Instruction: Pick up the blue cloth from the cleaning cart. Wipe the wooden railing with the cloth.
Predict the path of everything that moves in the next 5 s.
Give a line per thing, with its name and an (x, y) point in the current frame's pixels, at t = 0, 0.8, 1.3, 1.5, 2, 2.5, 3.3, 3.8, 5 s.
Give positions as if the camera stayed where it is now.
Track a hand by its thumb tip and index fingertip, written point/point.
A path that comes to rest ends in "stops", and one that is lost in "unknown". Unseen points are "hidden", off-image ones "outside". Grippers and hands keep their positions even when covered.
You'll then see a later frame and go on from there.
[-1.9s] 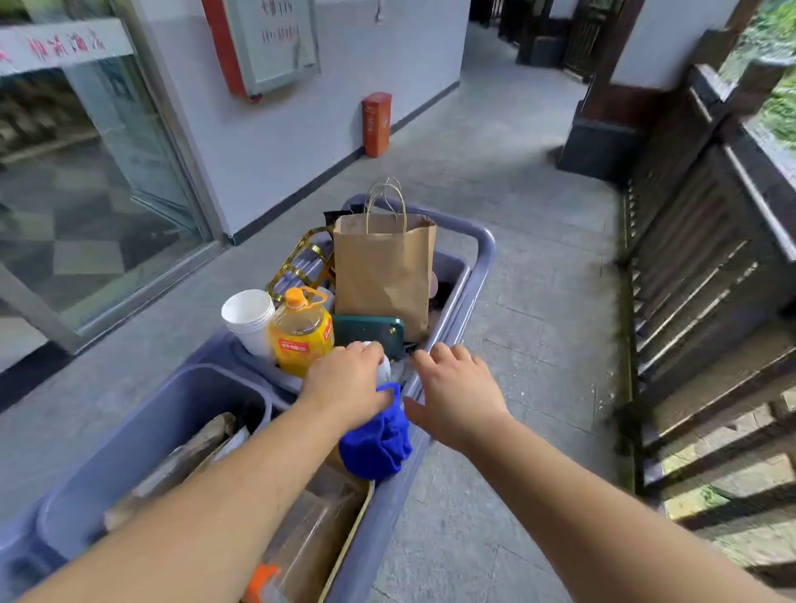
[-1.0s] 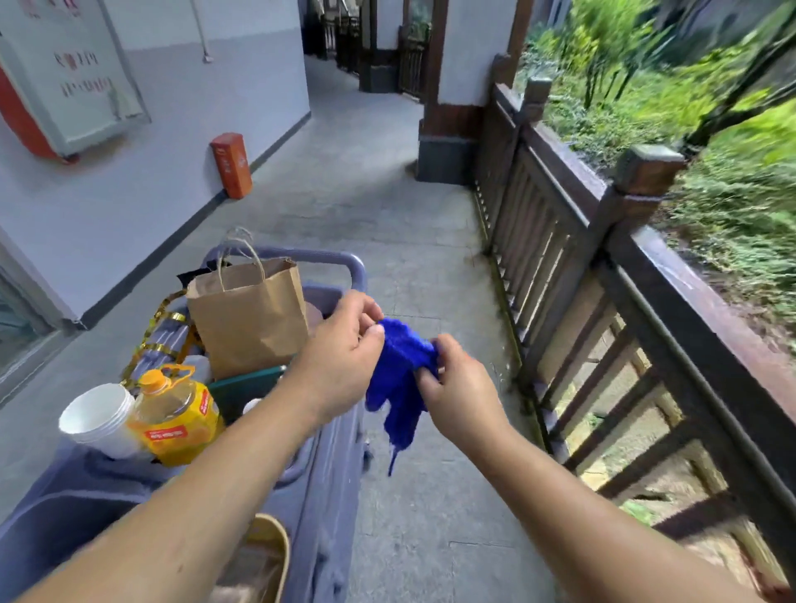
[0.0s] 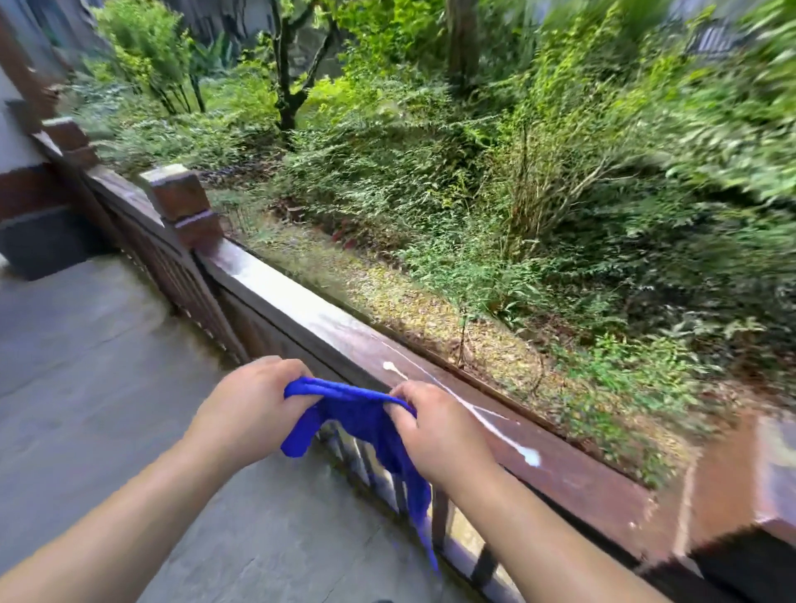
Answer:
blue cloth: (363, 423) (519, 450) (503, 425) (475, 407) (409, 367) (333, 320) (334, 317) (297, 299) (258, 274)
left hand: (310, 392)/(306, 397) (504, 423)/(521, 392) (527, 482)/(556, 458) (492, 456)/(513, 429) (417, 401)/(432, 385) (339, 343)/(357, 334) (337, 344)/(356, 332) (292, 321)/(315, 311) (260, 303)/(278, 282)
right hand: (390, 402)/(388, 405) (575, 460)/(578, 433) (526, 485)/(583, 442) (501, 476)/(553, 420) (448, 438)/(490, 385) (388, 396)/(430, 354) (351, 373)/(398, 331) (339, 345)/(382, 314) (278, 320)/(315, 279)

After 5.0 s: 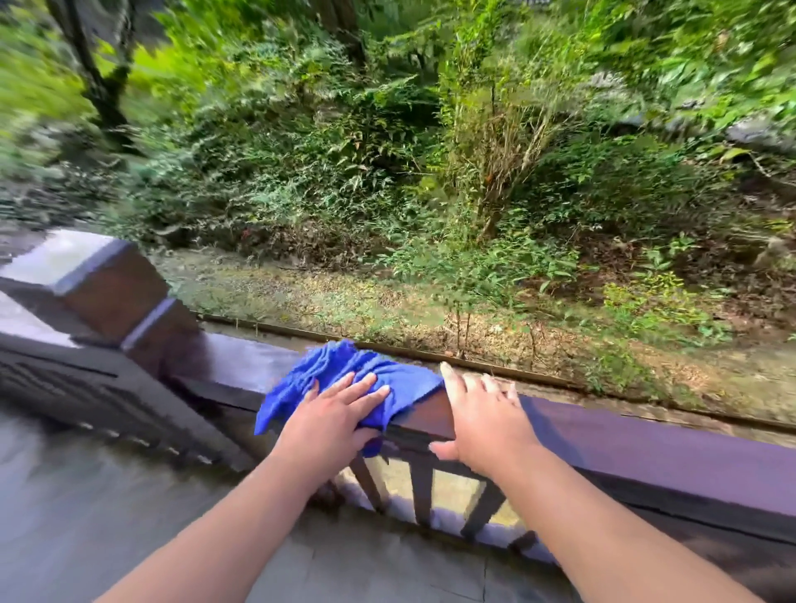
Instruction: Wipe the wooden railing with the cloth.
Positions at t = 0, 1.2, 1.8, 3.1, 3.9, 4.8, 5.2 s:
blue cloth: (346, 383) (195, 353) outside (52, 360) outside (54, 336) outside
left hand: (379, 430)/(385, 384) (157, 384)/(184, 361) outside (78, 326)/(106, 316) outside/(7, 308) (44, 331)/(71, 329) outside/(15, 310)
right hand: (427, 447)/(447, 359) (246, 413)/(268, 349) outside/(13, 404) (59, 337)/(89, 277) (16, 342)/(66, 286) (71, 355)/(97, 330) outside/(30, 288)

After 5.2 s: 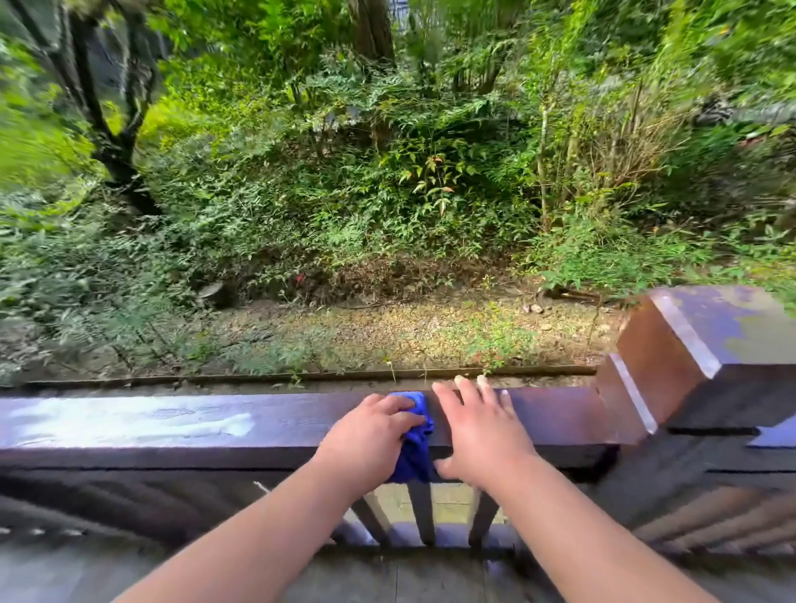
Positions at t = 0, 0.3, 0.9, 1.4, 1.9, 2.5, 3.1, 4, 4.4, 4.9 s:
blue cloth: (414, 439) (321, 437) (133, 445) (130, 445) (119, 446) outside outside outside (32, 433) (101, 422)
left hand: (397, 430)/(423, 413) (303, 431)/(328, 412) (111, 454)/(141, 425) (104, 447)/(136, 426) (98, 450)/(133, 431) outside outside outside (66, 433)/(101, 416) (85, 439)/(119, 418)
right hand: (434, 460)/(438, 380) (332, 468)/(341, 385) (217, 459)/(240, 386) (226, 458)/(246, 385) (137, 461)/(152, 393) (24, 463)/(64, 397) outside/(22, 393) (12, 465)/(47, 392) (97, 458)/(132, 385) (106, 454)/(136, 389)

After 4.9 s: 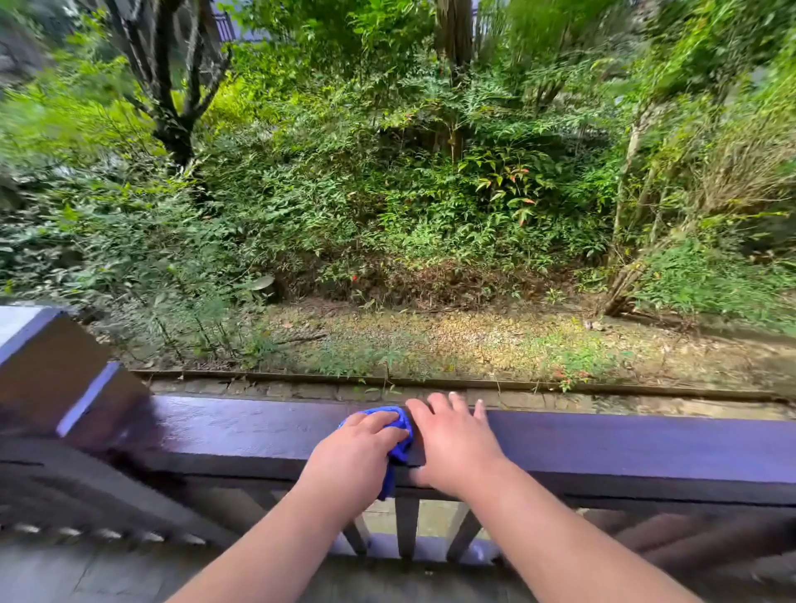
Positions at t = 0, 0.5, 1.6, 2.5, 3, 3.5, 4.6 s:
blue cloth: (392, 435) (167, 436) (291, 451) (575, 435) (728, 435) outside outside
left hand: (382, 453)/(408, 430) (164, 445)/(174, 414) (335, 459)/(367, 438) (651, 460)/(680, 455) outside outside outside
right hand: (407, 472)/(412, 399) (239, 479)/(253, 402) (402, 479)/(411, 398) (685, 488)/(684, 412) outside outside outside

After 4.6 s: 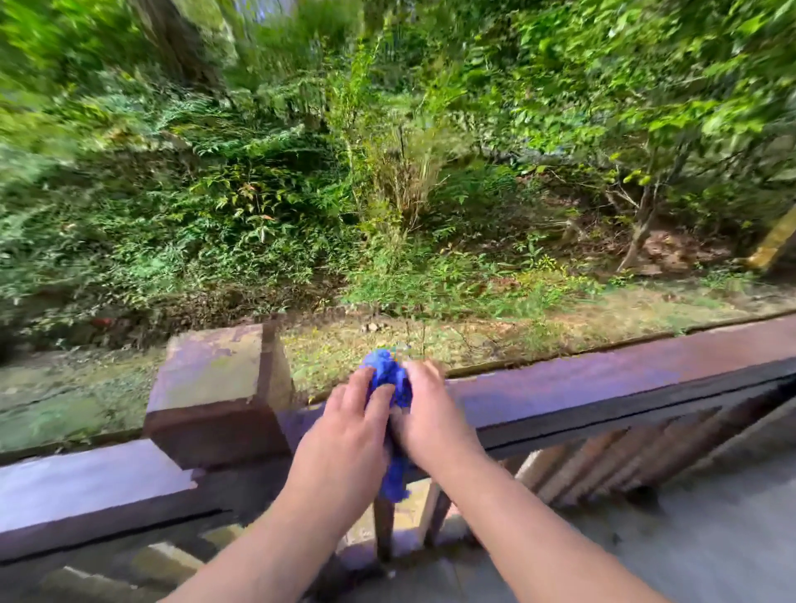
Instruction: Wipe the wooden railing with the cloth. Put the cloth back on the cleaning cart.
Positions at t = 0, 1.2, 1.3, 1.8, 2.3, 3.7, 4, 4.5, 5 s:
blue cloth: (389, 410) (560, 387) (579, 384) (674, 361) (743, 351) outside outside outside hidden
left hand: (385, 445)/(386, 402) (555, 385)/(562, 388) (578, 382)/(581, 384) (671, 360)/(678, 364) (737, 346)/(740, 351) outside outside outside unknown
right hand: (385, 407)/(390, 380) (596, 416)/(572, 351) (618, 410)/(591, 347) (694, 383)/(666, 333) (769, 372)/(735, 331) outside outside outside unknown

